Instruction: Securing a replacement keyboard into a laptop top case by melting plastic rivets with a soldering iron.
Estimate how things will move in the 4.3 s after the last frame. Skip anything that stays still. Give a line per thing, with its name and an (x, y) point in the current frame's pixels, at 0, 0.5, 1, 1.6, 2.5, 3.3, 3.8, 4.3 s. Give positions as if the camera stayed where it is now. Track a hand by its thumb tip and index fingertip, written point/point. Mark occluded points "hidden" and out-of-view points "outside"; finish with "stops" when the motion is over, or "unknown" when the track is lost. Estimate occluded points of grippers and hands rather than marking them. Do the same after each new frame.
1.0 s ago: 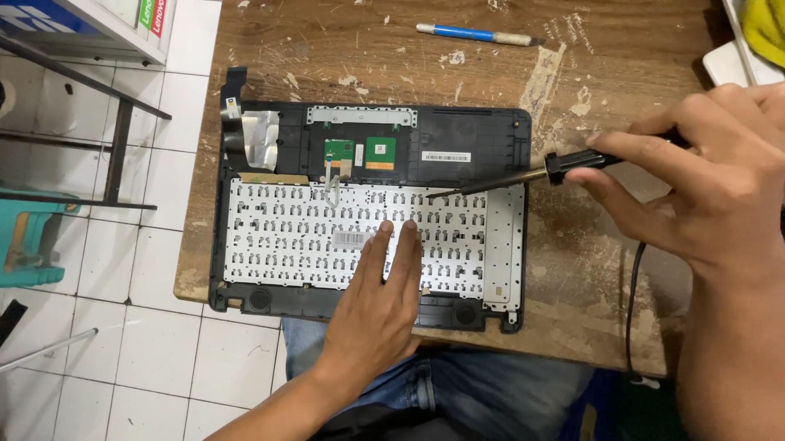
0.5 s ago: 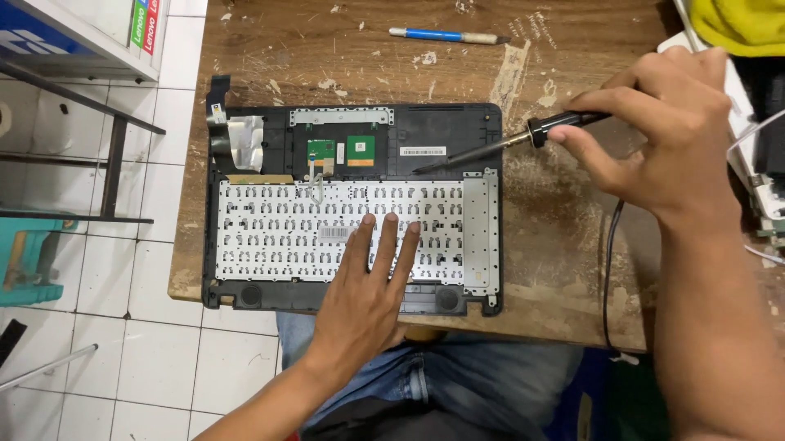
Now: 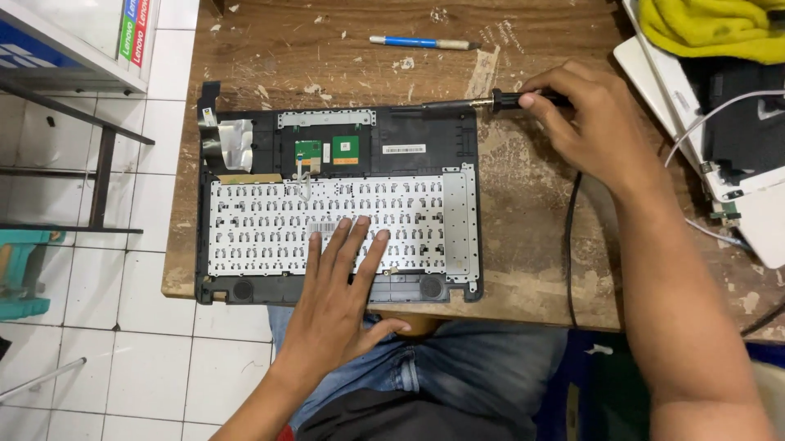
black laptop top case with silver keyboard: (340, 205) (333, 205) (335, 202) (333, 204) (328, 201) (331, 206) (328, 205) (321, 203)
black-handled soldering iron: (499, 100) (491, 118) (489, 122) (478, 118) (431, 80) (430, 86) (430, 82) hidden
left hand: (414, 325)/(387, 234) (450, 321)/(421, 233) (463, 317)/(426, 220) (297, 278)/(255, 230) (204, 291)/(222, 273) (203, 283)/(224, 277) (200, 282)/(222, 275) (285, 291)/(250, 233)
right hand: (524, 103)/(524, 93) (510, 117)/(521, 105) (500, 118)/(523, 105) (497, 109)/(513, 102) (451, 77)/(466, 68) stops

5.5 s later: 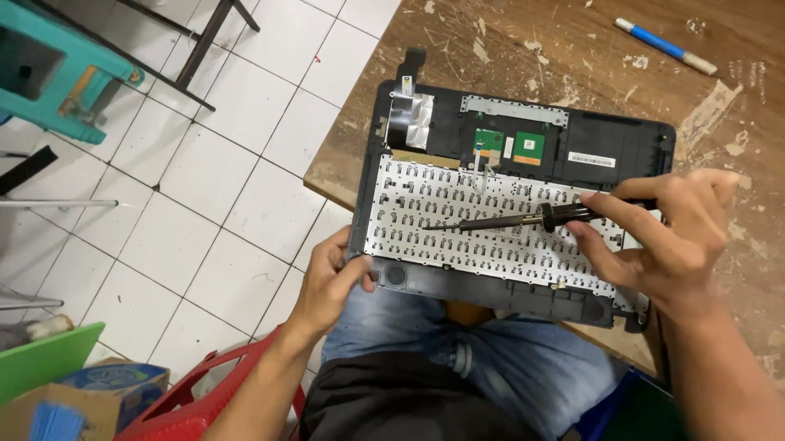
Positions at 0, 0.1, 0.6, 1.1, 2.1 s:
left hand: (370, 257)/(371, 251) (379, 241)/(369, 262) (399, 219)/(408, 211) (410, 231)/(418, 194) (415, 228)/(413, 200)

